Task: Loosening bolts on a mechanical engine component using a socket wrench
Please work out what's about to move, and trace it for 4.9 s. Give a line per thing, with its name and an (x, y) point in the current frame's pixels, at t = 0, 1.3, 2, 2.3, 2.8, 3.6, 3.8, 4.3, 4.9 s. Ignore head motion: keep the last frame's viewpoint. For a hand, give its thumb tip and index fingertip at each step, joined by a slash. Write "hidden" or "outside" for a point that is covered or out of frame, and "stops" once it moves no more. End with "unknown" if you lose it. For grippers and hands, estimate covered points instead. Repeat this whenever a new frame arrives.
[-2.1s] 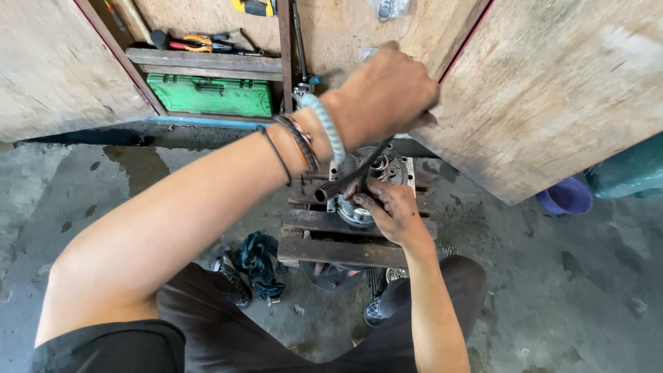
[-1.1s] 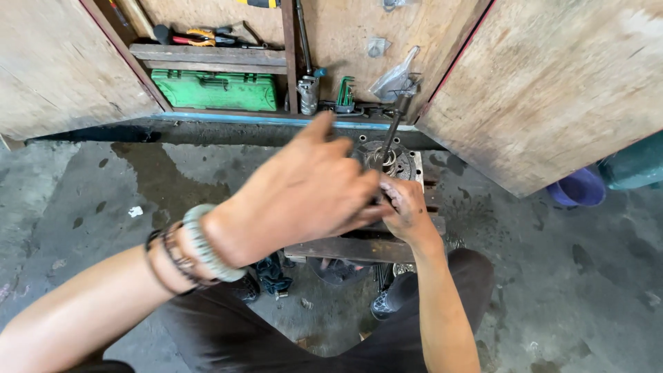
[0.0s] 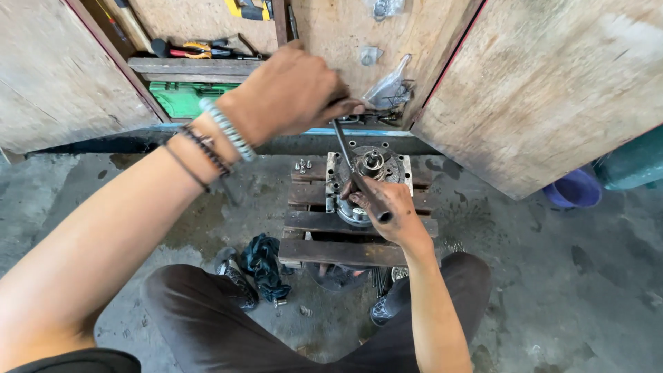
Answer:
Y-shaped socket wrench: (355, 174) (363, 173) (358, 170) (359, 167) (318, 124) (351, 177) (355, 172) (369, 111) (356, 178)
left hand: (348, 114)/(309, 107) (442, 146)/(418, 117) (326, 131)/(295, 122) (338, 191)/(301, 185) (445, 170)/(434, 142) (325, 129)/(306, 124) (312, 164)/(285, 161) (419, 209)/(367, 192) (428, 131)/(407, 118)
right hand: (354, 200)/(345, 188) (347, 195)/(343, 189) (358, 198)/(351, 185) (358, 195)/(351, 186) (356, 198)/(356, 187) (354, 200)/(345, 189) (355, 200)/(347, 189) (357, 215)/(357, 184) (351, 199)/(347, 195)

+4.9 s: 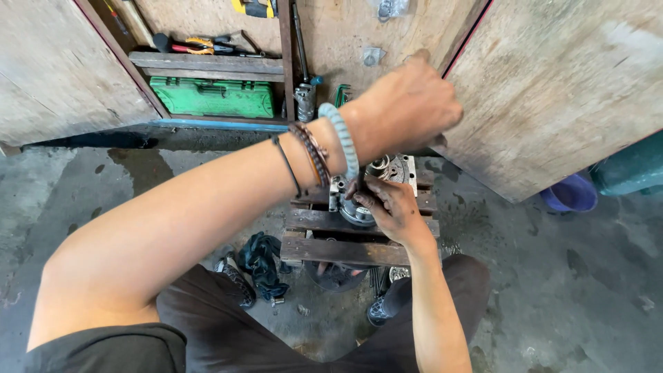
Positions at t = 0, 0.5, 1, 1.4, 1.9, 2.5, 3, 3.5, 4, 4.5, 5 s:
Y-shaped socket wrench: (362, 176) (360, 170) (361, 167) (345, 113) (363, 167) (368, 164) (361, 101) (361, 167) (364, 172) (355, 146) (285, 182)
left hand: (434, 130)/(415, 117) (350, 112)/(324, 109) (351, 200)/(322, 191) (432, 154)/(430, 158) (427, 102)/(403, 99) (334, 141)/(297, 146) (420, 201)/(387, 182) (411, 101)/(392, 89) (354, 139)/(343, 105) (322, 117)/(305, 123) (243, 167)/(239, 199)
right hand: (356, 197)/(352, 193) (360, 195)/(351, 184) (363, 195)/(362, 181) (370, 201)/(372, 187) (362, 192)/(361, 184) (362, 191)/(356, 189) (367, 195)/(366, 177) (360, 194)/(362, 181) (360, 189)/(354, 186) (360, 201)/(362, 177) (364, 192)/(350, 183)

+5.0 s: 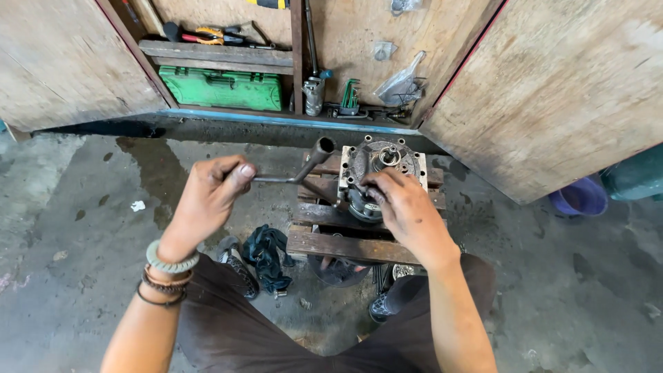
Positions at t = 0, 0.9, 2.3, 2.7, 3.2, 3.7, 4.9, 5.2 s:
Y-shaped socket wrench: (297, 179) (286, 206) (220, 199) (225, 202) (227, 203) (233, 202) (387, 162) (416, 172)
left hand: (254, 163)/(250, 195) (264, 230)/(278, 243) (216, 227)/(229, 231) (218, 229)/(231, 233) (219, 229)/(232, 235) (225, 229)/(236, 234) (334, 169)/(333, 169) (379, 166)/(373, 161)
right hand: (376, 192)/(363, 183) (355, 222)/(355, 198) (320, 128)/(323, 134) (332, 132)/(336, 134) (332, 129)/(335, 131) (331, 131)/(334, 133) (393, 184)/(386, 155) (411, 189)/(404, 175)

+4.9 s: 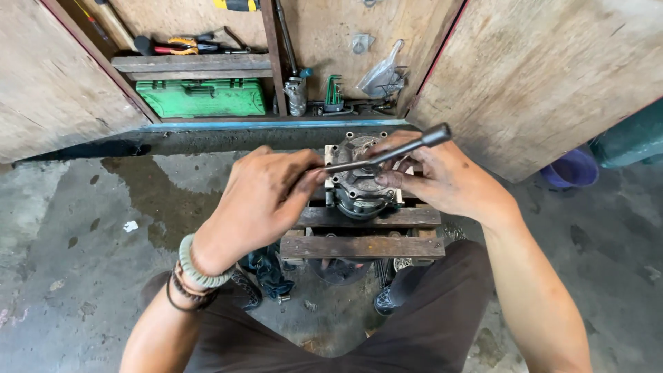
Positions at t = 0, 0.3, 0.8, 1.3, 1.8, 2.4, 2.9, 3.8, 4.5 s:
Y-shaped socket wrench: (373, 162) (404, 168) (399, 163) (397, 166) (378, 126) (393, 166) (398, 160) (391, 166) (399, 167)
left hand: (320, 174)/(319, 174) (365, 166)/(359, 162) (365, 154)/(358, 155) (365, 157)/(359, 145) (445, 208)/(433, 192) (380, 107)/(348, 117) (404, 214)/(407, 205) (432, 106)/(429, 93) (375, 183)/(340, 180)
right hand: (382, 182)/(372, 154) (401, 185)/(392, 171) (398, 185)/(394, 167) (397, 189)/(387, 173) (404, 203)/(393, 180) (392, 191)/(384, 178) (392, 220)/(389, 174) (392, 198)/(389, 177) (388, 193)/(393, 176)

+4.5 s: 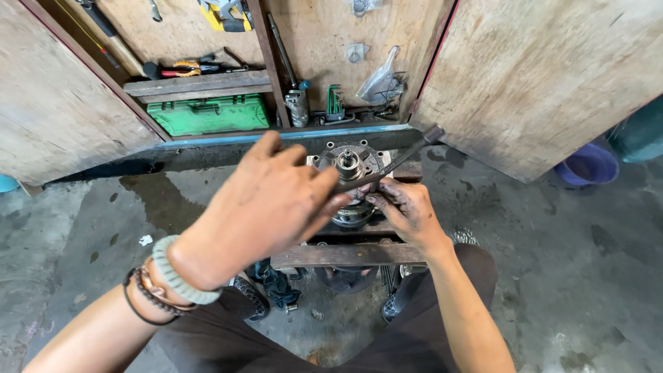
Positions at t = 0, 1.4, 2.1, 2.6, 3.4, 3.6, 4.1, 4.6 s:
Y-shaped socket wrench: (379, 176) (376, 186) (393, 177) (386, 167) (377, 180) (381, 182) (386, 170) (376, 124)
left hand: (346, 194)/(314, 193) (344, 164)/(306, 169) (389, 200)/(352, 197) (369, 217)/(397, 195) (460, 159)/(445, 138) (458, 155)/(446, 134) (374, 116)/(342, 120) (398, 206)/(388, 201)
right hand: (377, 202)/(379, 185) (374, 204)/(367, 193) (391, 218)/(388, 206) (382, 219)/(392, 213) (360, 205)/(363, 195) (364, 189)/(371, 191) (381, 188)/(376, 174) (377, 201)/(374, 179)

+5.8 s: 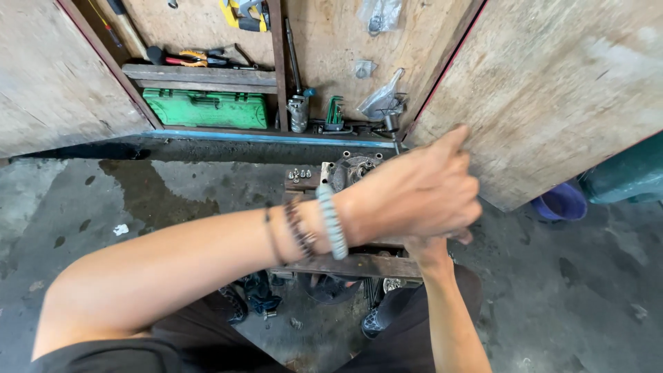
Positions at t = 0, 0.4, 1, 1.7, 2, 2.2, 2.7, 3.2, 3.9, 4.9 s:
Y-shaped socket wrench: (395, 137) (395, 185) (397, 181) (390, 187) (391, 188) (398, 185) (410, 118) (388, 179) (397, 198) (389, 198)
left hand: (457, 192)/(432, 195) (445, 126)/(432, 115) (361, 191)/(332, 184) (453, 140)/(445, 134) (389, 122)/(379, 115) (370, 137)/(355, 133) (443, 227)/(405, 202) (447, 133)/(428, 122) (361, 145)/(350, 145) (490, 177)/(460, 154)
right hand: (392, 217)/(402, 203) (390, 208)/(392, 196) (382, 205)/(381, 198) (386, 210)/(385, 202) (382, 209)/(381, 197) (388, 201)/(381, 202) (393, 212)/(396, 197) (385, 202)/(379, 199) (389, 205)/(379, 206) (382, 212)/(381, 199)

